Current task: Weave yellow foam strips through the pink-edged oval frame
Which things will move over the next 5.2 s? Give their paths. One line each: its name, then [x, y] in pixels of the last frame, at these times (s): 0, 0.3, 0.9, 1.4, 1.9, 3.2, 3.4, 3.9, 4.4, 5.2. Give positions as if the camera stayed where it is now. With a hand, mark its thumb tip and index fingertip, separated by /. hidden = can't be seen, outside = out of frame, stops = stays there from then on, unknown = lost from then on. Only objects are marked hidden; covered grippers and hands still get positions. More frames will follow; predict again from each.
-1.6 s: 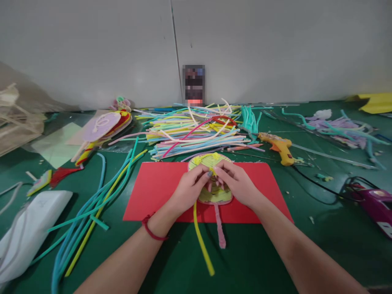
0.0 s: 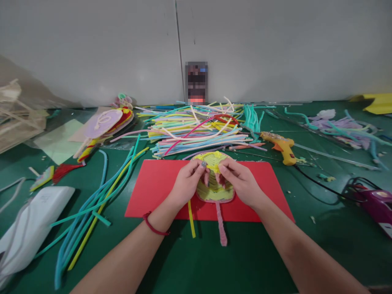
yellow pipe cleaner strip: [190, 206] [194, 199] [209, 192] [208, 189] [203, 175] [244, 136] [228, 142] [194, 158] [191, 155] [213, 187]
left hand: [206, 163]/[207, 177] [207, 164]/[209, 176] [212, 170]/[218, 180] [212, 173]/[209, 178] [197, 160]/[196, 162] [192, 154]/[201, 148] [201, 160]/[205, 152] [205, 162]/[206, 170] [204, 163]/[205, 167] [208, 169]/[206, 152]
right hand: [220, 167]/[221, 180] [221, 163]/[217, 164] [224, 160]/[221, 159] [225, 157]/[217, 157] [207, 186]/[206, 191] [263, 142]/[262, 144] [249, 146]/[247, 149] [216, 165]/[215, 164] [218, 163]/[219, 169] [224, 167]/[215, 166]

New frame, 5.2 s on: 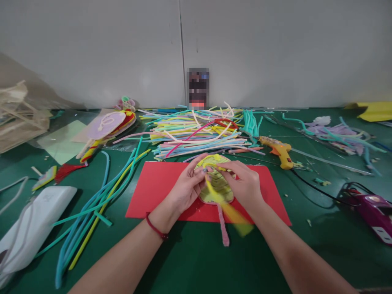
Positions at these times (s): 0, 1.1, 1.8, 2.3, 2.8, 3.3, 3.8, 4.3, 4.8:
yellow pipe cleaner strip: [213, 189] [213, 171] [213, 171] [215, 171] [215, 175] [211, 200] [204, 201] [205, 206] [212, 175]
left hand: [208, 172]/[207, 155] [215, 177]/[210, 181] [213, 177]/[208, 184] [213, 176]/[211, 186] [212, 180]/[211, 188] [211, 179]/[206, 191] [211, 176]/[207, 187] [214, 180]/[212, 188] [212, 179]/[212, 184]
right hand: [223, 169]/[215, 169] [216, 170]/[215, 173] [216, 170]/[218, 175] [217, 167]/[220, 176] [218, 167]/[222, 175] [215, 170]/[218, 178] [215, 172]/[219, 181] [216, 171]/[219, 180] [214, 172]/[218, 178]

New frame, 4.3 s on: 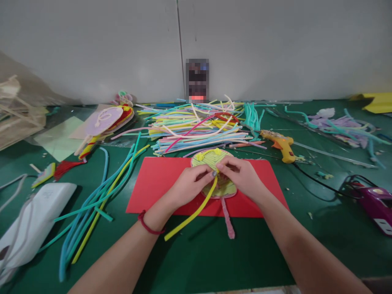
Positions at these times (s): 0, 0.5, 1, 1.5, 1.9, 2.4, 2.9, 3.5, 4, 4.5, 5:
yellow pipe cleaner strip: [205, 201] [213, 169] [227, 130] [183, 160] [184, 161] [189, 152] [202, 172] [201, 195] [214, 167] [212, 170] [216, 191]
left hand: [214, 175]/[213, 182] [213, 173]/[212, 179] [177, 149]/[186, 151] [205, 163]/[207, 162] [206, 166]/[209, 166] [206, 163]/[207, 165] [205, 162]/[208, 161] [207, 165]/[206, 173] [215, 174]/[214, 186] [213, 175]/[209, 187] [212, 171]/[207, 181]
right hand: [216, 165]/[220, 174] [215, 167]/[218, 172] [251, 142]/[245, 149] [216, 163]/[217, 166] [214, 164]/[214, 163] [216, 166]/[214, 168] [222, 164]/[214, 165] [224, 164]/[216, 164] [218, 167]/[211, 168] [216, 167]/[214, 173] [216, 167]/[216, 176]

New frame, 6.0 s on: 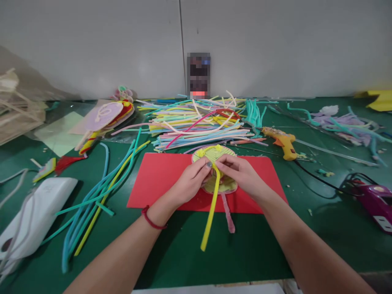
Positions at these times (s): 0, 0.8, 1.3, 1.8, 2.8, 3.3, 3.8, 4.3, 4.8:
yellow pipe cleaner strip: [215, 196] [215, 188] [211, 195] [214, 192] [217, 171] [209, 168] [190, 147] [195, 158] [196, 178]
left hand: [211, 164]/[207, 176] [209, 165]/[207, 175] [210, 170]/[209, 176] [209, 168]/[208, 176] [213, 171]/[213, 174] [205, 164]/[205, 166] [203, 157]/[207, 157] [199, 152]/[211, 154] [207, 159]/[205, 169]
right hand: [215, 163]/[216, 170] [216, 163]/[216, 170] [218, 170]/[214, 174] [218, 168]/[215, 172] [215, 161]/[217, 165] [214, 164]/[217, 168] [220, 160]/[219, 161] [225, 158]/[217, 158] [225, 158]/[215, 158]

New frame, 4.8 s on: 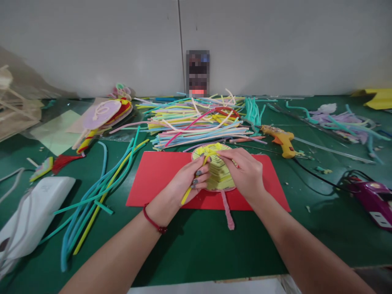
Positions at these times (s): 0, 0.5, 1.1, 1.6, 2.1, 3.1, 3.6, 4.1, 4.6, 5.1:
yellow pipe cleaner strip: [196, 176] [214, 162] [213, 163] [212, 163] [208, 184] [213, 191] [219, 191] [225, 187] [224, 184] [220, 176]
left hand: [207, 157]/[205, 167] [212, 164]/[214, 170] [210, 166]/[210, 171] [209, 165]/[207, 174] [209, 163]/[210, 164] [209, 167]/[211, 167] [209, 165]/[212, 168] [206, 162]/[209, 164] [204, 160]/[208, 159] [215, 168]/[216, 161]
right hand: [225, 156]/[215, 156] [219, 160]/[212, 161] [218, 160]/[213, 162] [216, 160]/[212, 163] [214, 163]/[214, 167] [215, 170]/[216, 172] [217, 169]/[215, 170] [214, 165]/[214, 167] [214, 162]/[216, 164] [217, 156]/[215, 156]

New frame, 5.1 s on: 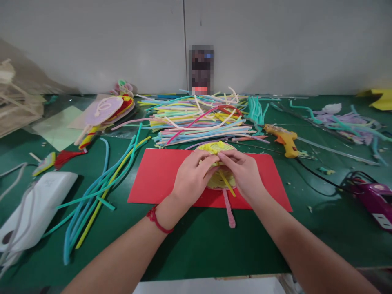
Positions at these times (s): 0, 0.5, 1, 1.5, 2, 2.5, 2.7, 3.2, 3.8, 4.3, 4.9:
yellow pipe cleaner strip: [222, 174] [217, 174] [213, 156] [215, 156] [214, 156] [214, 153] [210, 159] [223, 152] [204, 146] [210, 173] [215, 165]
left hand: [218, 166]/[219, 159] [213, 163]/[215, 164] [211, 159]/[211, 164] [213, 162]/[213, 166] [209, 162]/[211, 164] [203, 154]/[207, 159] [202, 156]/[209, 161] [209, 153]/[217, 168] [202, 149]/[208, 146] [213, 166]/[217, 166] [218, 163]/[213, 169]
right hand: [219, 154]/[217, 154] [220, 154]/[218, 154] [221, 152]/[218, 154] [220, 152]/[219, 157] [221, 153]/[221, 160] [223, 153]/[225, 159] [231, 147]/[232, 151] [235, 149]/[233, 152] [227, 154]/[225, 156] [229, 154]/[226, 155] [223, 159]/[220, 163]

